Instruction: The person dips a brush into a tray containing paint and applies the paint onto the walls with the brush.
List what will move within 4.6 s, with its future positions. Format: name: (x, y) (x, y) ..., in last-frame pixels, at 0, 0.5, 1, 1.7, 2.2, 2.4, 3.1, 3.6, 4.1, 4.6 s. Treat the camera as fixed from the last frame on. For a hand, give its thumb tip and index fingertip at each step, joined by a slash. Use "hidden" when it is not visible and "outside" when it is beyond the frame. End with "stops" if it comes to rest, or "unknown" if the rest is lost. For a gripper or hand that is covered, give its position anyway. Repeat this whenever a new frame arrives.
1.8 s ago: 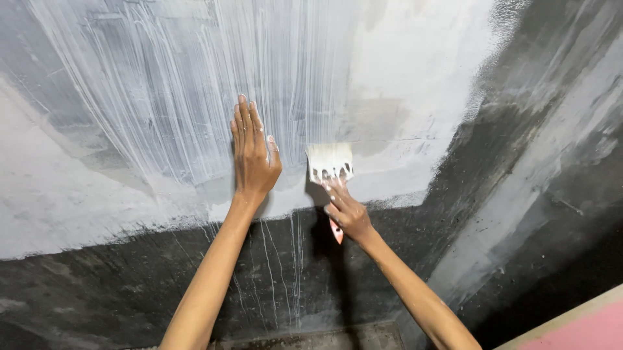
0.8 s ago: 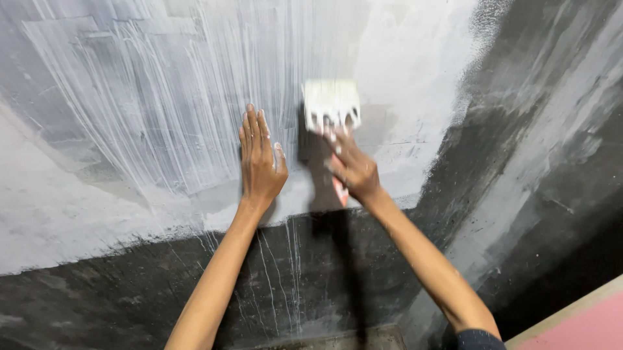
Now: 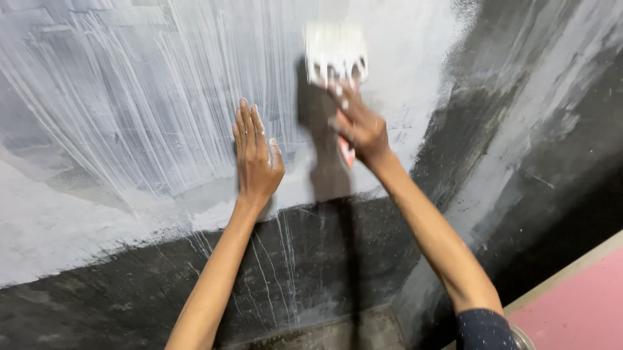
wide paintbrush with orange handle: (337, 72) (338, 147) (356, 50) (366, 33) (346, 118) (361, 71) (361, 166) (376, 90) (357, 184) (361, 112)
left hand: (270, 143)/(251, 107) (282, 153)/(265, 119) (306, 133)/(290, 95) (310, 134)/(294, 97) (307, 122)/(291, 86) (310, 116)/(294, 78) (315, 149)/(304, 116) (316, 148)/(303, 115) (309, 152)/(297, 119) (311, 148)/(299, 112)
right hand: (337, 110)/(334, 118) (338, 167)/(340, 179) (349, 89)/(354, 98) (362, 77)/(367, 83) (352, 130)/(352, 144) (361, 106)/(362, 113) (360, 194)/(364, 196) (377, 124)/(375, 123) (366, 198)/(358, 203) (362, 142)/(360, 142)

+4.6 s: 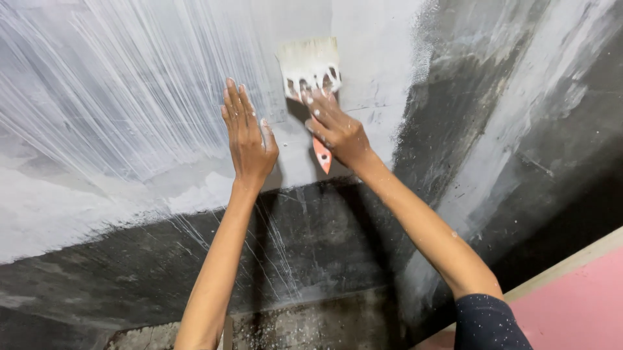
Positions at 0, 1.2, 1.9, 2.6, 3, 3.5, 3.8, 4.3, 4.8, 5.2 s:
wide paintbrush with orange handle: (312, 86) (320, 138) (318, 211) (201, 313) outside outside outside outside outside outside
left hand: (261, 125)/(238, 87) (266, 143)/(246, 108) (266, 222)/(248, 198) outside outside outside outside outside outside outside
right hand: (316, 118)/(311, 118) (326, 161)/(323, 170) (325, 237)/(320, 236) (228, 321)/(220, 326) outside outside outside outside outside outside

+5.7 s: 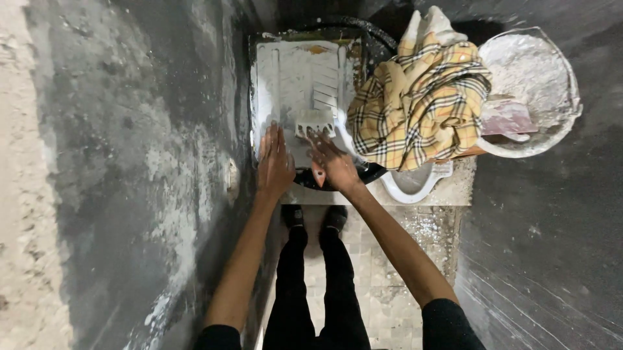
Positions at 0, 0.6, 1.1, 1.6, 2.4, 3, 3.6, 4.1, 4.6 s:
wide paintbrush with orange handle: (314, 131) (308, 136) (323, 144) (324, 139) (320, 151) (325, 148) (339, 113) (402, 120) (622, 245)
left hand: (288, 155)/(278, 126) (276, 135)/(270, 107) (282, 142)/(275, 115) (289, 149)/(282, 122) (287, 147)/(279, 123) (295, 153)/(286, 127) (295, 123)/(280, 94) (346, 121)/(335, 84) (545, 196)/(580, 160)
right hand: (324, 164)/(308, 149) (313, 162)/(300, 151) (323, 165)/(319, 162) (330, 163)/(318, 149) (329, 172)/(316, 160) (331, 173)/(322, 164) (352, 155)/(329, 133) (398, 173)/(388, 150) (568, 277)/(581, 263)

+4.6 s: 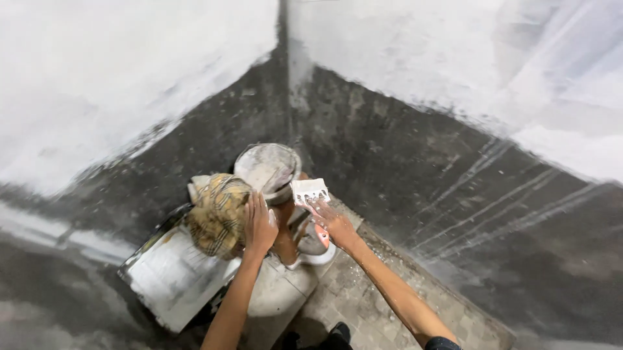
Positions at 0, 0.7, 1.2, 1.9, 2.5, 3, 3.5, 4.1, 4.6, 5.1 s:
wide paintbrush with orange handle: (311, 197) (455, 214) (481, 215) (472, 234) (421, 207) (393, 160) (408, 125) (424, 41) outside outside
left hand: (272, 211)/(259, 192) (407, 207)/(406, 186) (431, 202)/(434, 182) (413, 216)/(416, 193) (367, 189)/(369, 166) (341, 140)/(344, 115) (352, 109)/(353, 84) (354, 45)/(356, 17) outside outside
right hand: (323, 225)/(311, 217) (449, 241)/(447, 230) (472, 242)/(471, 228) (461, 263)/(458, 247) (412, 235)/(408, 221) (380, 192)/(377, 175) (396, 157)/(392, 140) (422, 73)/(402, 51) outside outside

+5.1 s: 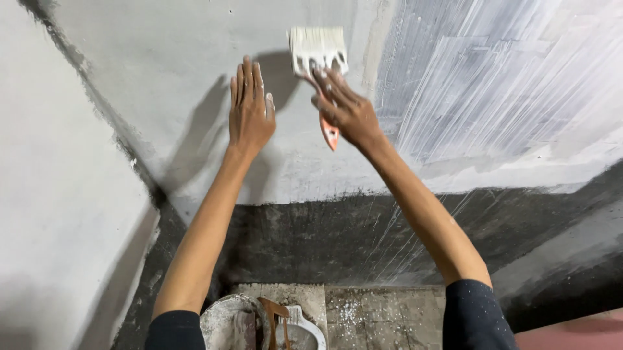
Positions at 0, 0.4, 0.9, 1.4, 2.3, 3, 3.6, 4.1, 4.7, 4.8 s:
wide paintbrush with orange handle: (319, 64) (326, 58) outside (332, 106) (364, 9) (344, 10) (337, 58) (325, 130) (325, 103) (326, 98)
left hand: (268, 96)/(254, 64) (269, 51)/(257, 8) (276, 41)/(266, 0) (276, 38)/(266, 2) (280, 38)/(267, 1) (277, 39)/(264, 0) (279, 42)/(265, 2) (275, 40)/(264, 0) (279, 42)/outside (280, 43)/outside
right hand: (324, 99)/(315, 96) (336, 92)/(321, 88) (349, 34)/(343, 33) (335, 132)/(331, 134) (361, 52)/(356, 55) (344, 52)/(336, 56) (340, 97)/(331, 98) (337, 153)/(326, 154) (339, 126)/(325, 126) (331, 127)/(325, 129)

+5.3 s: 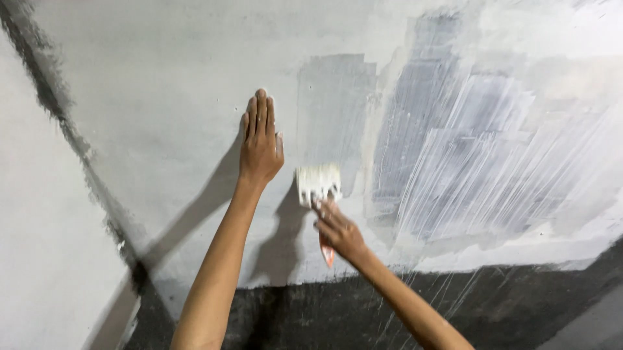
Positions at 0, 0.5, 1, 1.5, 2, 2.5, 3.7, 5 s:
wide paintbrush with orange handle: (319, 194) (346, 96) (345, 126) (333, 209) (346, 216) (362, 185) (354, 124) (340, 118)
right hand: (326, 223)/(317, 221) (347, 129)/(338, 129) (345, 156)/(340, 156) (339, 232)/(334, 237) (351, 243)/(344, 243) (363, 214)/(355, 211) (352, 158)/(348, 157) (337, 154)/(335, 149)

